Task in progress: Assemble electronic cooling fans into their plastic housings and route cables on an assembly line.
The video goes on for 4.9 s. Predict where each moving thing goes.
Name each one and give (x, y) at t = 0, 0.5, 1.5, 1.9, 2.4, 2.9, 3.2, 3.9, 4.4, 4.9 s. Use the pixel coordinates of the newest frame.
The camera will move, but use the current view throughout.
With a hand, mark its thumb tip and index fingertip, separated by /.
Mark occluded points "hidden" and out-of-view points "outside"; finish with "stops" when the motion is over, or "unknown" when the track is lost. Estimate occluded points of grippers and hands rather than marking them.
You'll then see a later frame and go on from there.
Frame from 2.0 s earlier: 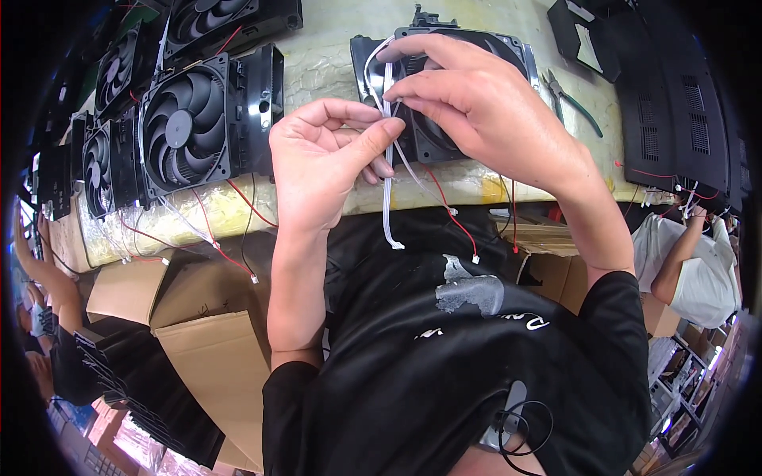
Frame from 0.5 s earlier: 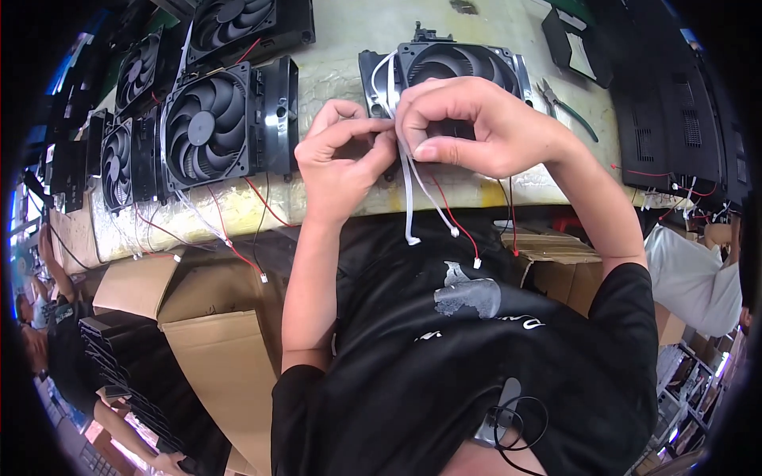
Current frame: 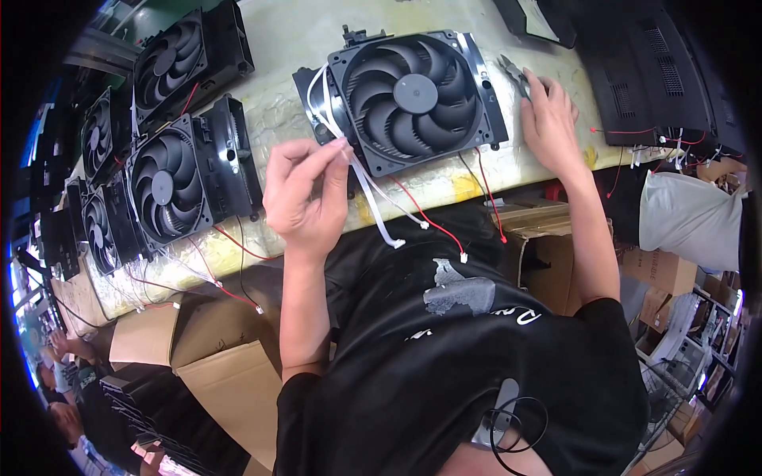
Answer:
black cooling fan with heatsink: (411, 98) (411, 98) (411, 98) (411, 98) (410, 112) (400, 105) (398, 104) (413, 44) (555, 76) (627, 228)
black plastic housing: hidden hidden hidden hidden outside outside outside outside hidden (393, 44)
green-handled cutters: (522, 81) (405, 124) (391, 146) (538, 77) (552, 81) stops
left hand: (346, 151)/(339, 135) (324, 153)/(319, 146) (330, 153)/(326, 152) (280, 290)/(279, 289) (290, 288)/(267, 273) (134, 322)/(139, 299) unknown
right hand: (524, 101)/(531, 68) (464, 122)/(390, 88) (471, 138)/(381, 118) (533, 74)/(530, 44) (415, 174)/(363, 133) (406, 171)/(368, 125) (409, 169)/(378, 114) (452, 122)/(459, 12) (583, 176)/(581, 104) (650, 282)/(630, 213)

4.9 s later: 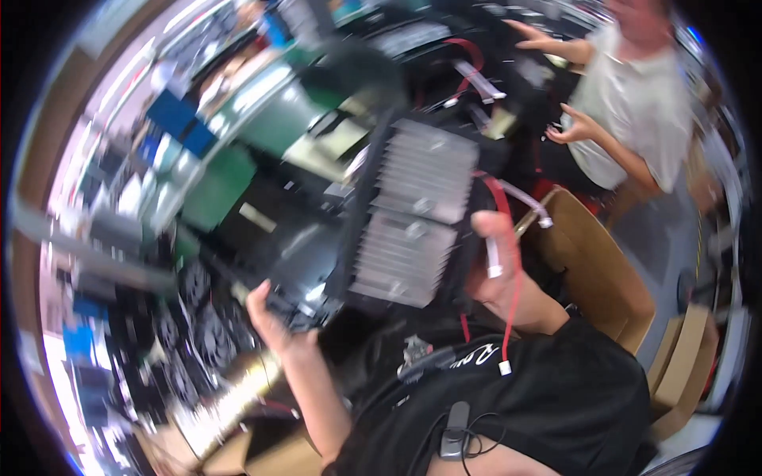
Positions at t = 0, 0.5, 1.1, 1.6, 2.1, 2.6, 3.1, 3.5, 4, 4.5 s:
black cooling fan with heatsink: (411, 212) (427, 228) (384, 253) (355, 264) (365, 265) (383, 261) (349, 258) (330, 259) (275, 195) (254, 135)
black plastic housing: (280, 232) (315, 252) (303, 248) (306, 249) (303, 251) (312, 263) (319, 248) (308, 253) (279, 192) (261, 139)
left hand: (261, 283)/(268, 272) (248, 268)/(255, 267) (272, 284)/(265, 289) (280, 295)/(274, 294) (275, 301)/(277, 291) (276, 301)/(283, 290) (254, 283)/(282, 269) (266, 304)/(288, 283) (201, 229)/(221, 212) (219, 148)/(229, 146)
right hand: (480, 212)/(422, 197) (458, 201)/(412, 195) (397, 216)/(359, 225) (371, 229)/(338, 239) (377, 237)/(355, 233) (390, 244)/(367, 239) (385, 286)/(378, 259) (406, 176)/(396, 177) (298, 109)/(287, 135) (261, 108)/(259, 118)

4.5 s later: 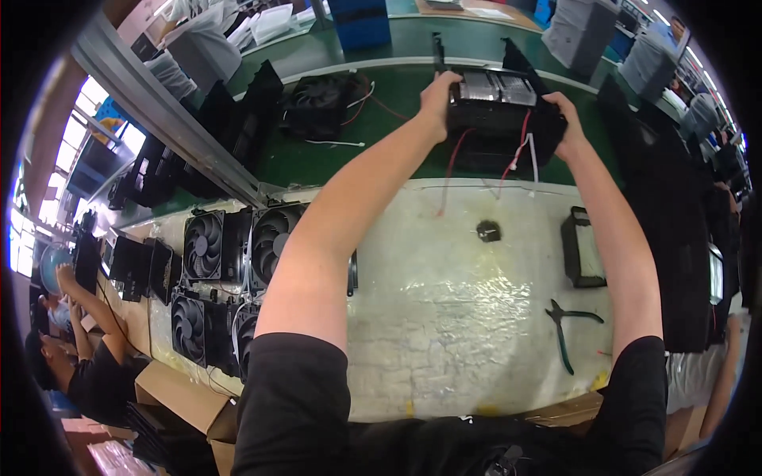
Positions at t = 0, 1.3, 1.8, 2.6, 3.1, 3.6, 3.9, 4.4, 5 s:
black cooling fan with heatsink: (494, 101) (528, 106) stops
black plastic housing: (498, 113) (525, 117) stops
black cooling fan with heatsink: (319, 105) (380, 81) outside (555, 459) (479, 385) (455, 351) (462, 353) stops
left hand: (453, 75)/(463, 83) (375, 71)/(349, 85) (419, 223)/(296, 90) (464, 446)/(432, 449) (409, 374)/(409, 347) (401, 341)/(396, 334) (400, 345)/(400, 335) (403, 351)/(403, 340) (399, 360)/(400, 342)
right hand: (542, 96)/(528, 101) (499, 64)/(490, 47) unknown

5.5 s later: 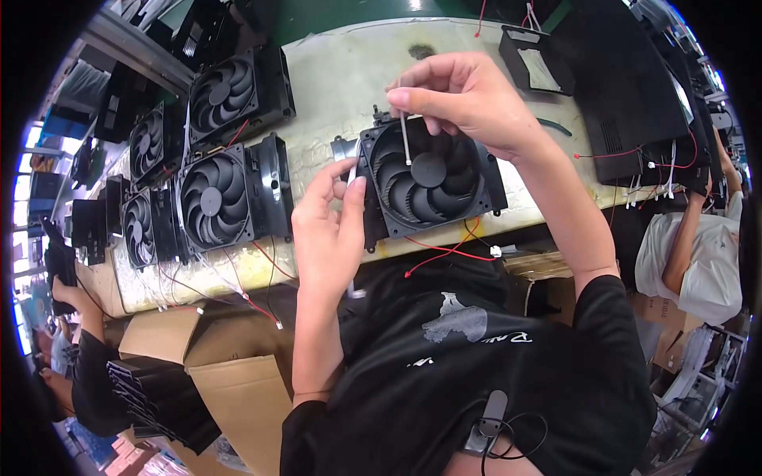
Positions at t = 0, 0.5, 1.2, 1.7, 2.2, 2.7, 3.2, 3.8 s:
white zip tie: (404, 133) (329, 161) (356, 138) (352, 145) (350, 156) hidden hidden (363, 198)
left hand: (356, 181)/(358, 170) (317, 164)/(345, 161) (339, 183)/(351, 170) (343, 185)/(353, 172) (338, 188)/(350, 177) (333, 199)/(333, 188) (353, 224)/(341, 190) (332, 211)/(354, 205)
right hand: (392, 95)/(391, 98) (376, 161)/(354, 137) (350, 101)/(352, 99) (341, 120)/(344, 127) (339, 133)/(345, 134) (343, 178)/(349, 165) (371, 187)/(376, 177) (378, 187)/(372, 179)

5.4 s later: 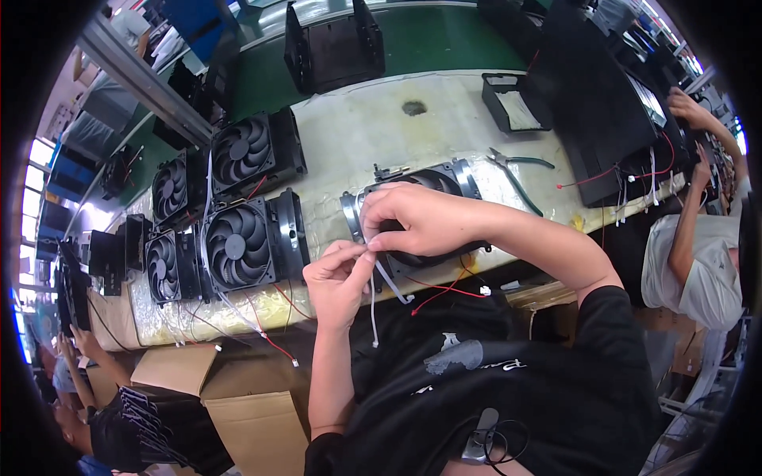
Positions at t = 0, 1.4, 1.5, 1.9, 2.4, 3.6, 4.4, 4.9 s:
green-handled cutters: (513, 171) (394, 243) (396, 244) (416, 234) (494, 184) (539, 174) stops
black cooling fan with heatsink: (417, 217) (417, 217) (417, 217) (417, 217) (417, 217) (419, 211) (545, 196) (531, 287)
black plastic housing: (333, 48) hidden hidden hidden hidden (400, 38) (374, 72) (416, 169)
left hand: (375, 253)/(373, 244) (360, 246)/(357, 239) (363, 246)/(360, 239) (335, 260)/(331, 257) (296, 332)/(295, 331) (364, 7)/(352, 28) (352, 90)/(314, 68) (373, 174)/(345, 179)
right hand: (380, 246)/(382, 239) (446, 244)/(396, 223) (447, 248)/(402, 226) (465, 231)/(431, 205) (500, 188)/(495, 160) (424, 254)/(390, 224) (583, 247)/(563, 192) (598, 312)/(561, 274)

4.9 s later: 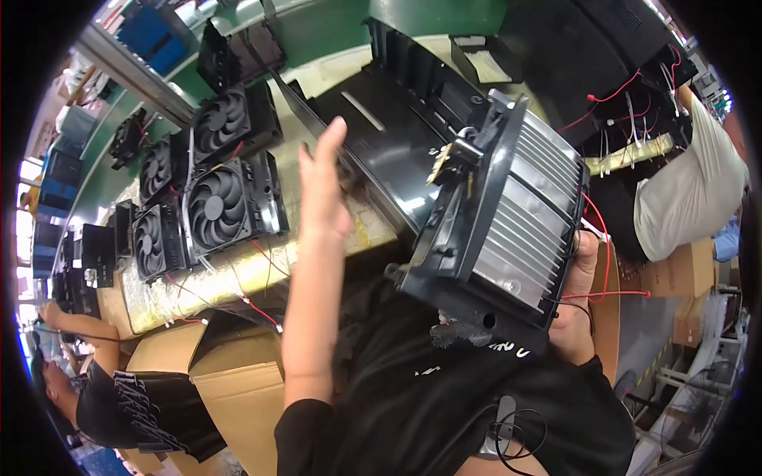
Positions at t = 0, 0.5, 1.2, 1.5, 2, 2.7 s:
black cooling fan with heatsink: (506, 220) (475, 199) (446, 182) (437, 179) (444, 175) (434, 173)
black plastic housing: (387, 131) (376, 143) (370, 132) (366, 132) (373, 145) (403, 153)
left hand: (341, 129)/(319, 146) (356, 180)/(316, 171) (349, 188)/(328, 167) (345, 189)/(327, 167) (344, 184)/(328, 164) (352, 192)/(335, 177)
right hand: (581, 239)/(536, 204) (557, 203)/(520, 179) (505, 192)/(461, 172) (502, 189)/(456, 167) (496, 190)/(462, 168) (578, 184)/(566, 181)

